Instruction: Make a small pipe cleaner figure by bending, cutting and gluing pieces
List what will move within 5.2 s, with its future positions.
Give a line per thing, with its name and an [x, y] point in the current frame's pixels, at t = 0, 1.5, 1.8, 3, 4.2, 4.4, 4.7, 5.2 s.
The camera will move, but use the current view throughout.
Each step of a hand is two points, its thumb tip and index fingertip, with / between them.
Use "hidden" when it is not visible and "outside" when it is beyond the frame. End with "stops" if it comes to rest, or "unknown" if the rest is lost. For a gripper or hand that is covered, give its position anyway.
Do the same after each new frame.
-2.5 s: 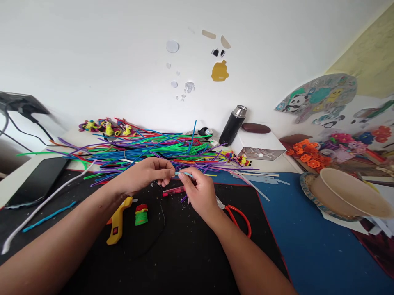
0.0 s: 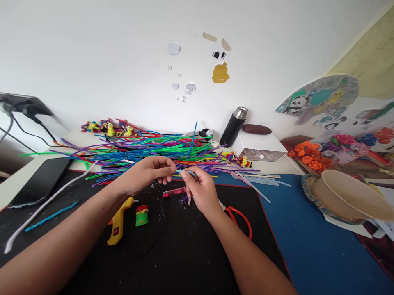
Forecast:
left hand: [180, 168]/[175, 173] [178, 172]/[173, 176] [179, 172]/[173, 177] [182, 179]/[176, 182] [177, 165]/[176, 171] [176, 165]/[173, 173] [180, 175]/[178, 177] [179, 178]/[174, 180]

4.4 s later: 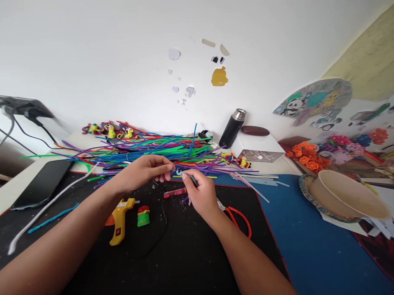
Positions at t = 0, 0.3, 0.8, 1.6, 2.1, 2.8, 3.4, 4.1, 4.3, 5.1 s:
left hand: [177, 166]/[174, 174] [181, 175]/[178, 178] [179, 179]/[175, 181] [181, 178]/[175, 182] [184, 178]/[177, 183] [180, 173]/[172, 178] [183, 173]/[174, 177] [179, 166]/[176, 172] [180, 172]/[176, 177] [181, 176]/[176, 179]

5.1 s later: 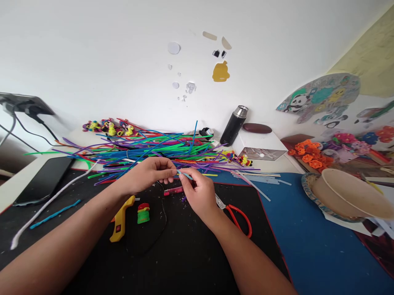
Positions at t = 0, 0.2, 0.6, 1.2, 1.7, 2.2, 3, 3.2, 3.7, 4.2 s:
left hand: [180, 174]/[175, 177] [181, 174]/[174, 177] [184, 172]/[175, 177] [183, 170]/[175, 174] [181, 165]/[177, 172] [182, 170]/[177, 175] stops

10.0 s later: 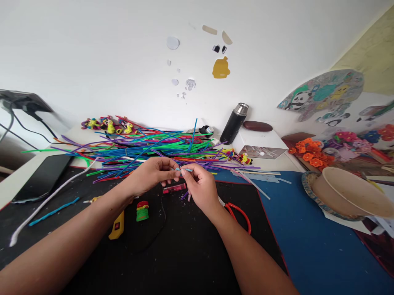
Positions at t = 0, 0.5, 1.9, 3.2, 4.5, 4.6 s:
left hand: [185, 175]/[178, 174] [185, 176]/[179, 175] [183, 166]/[178, 171] [183, 169]/[180, 172] [184, 167]/[181, 171] [184, 170]/[183, 165]

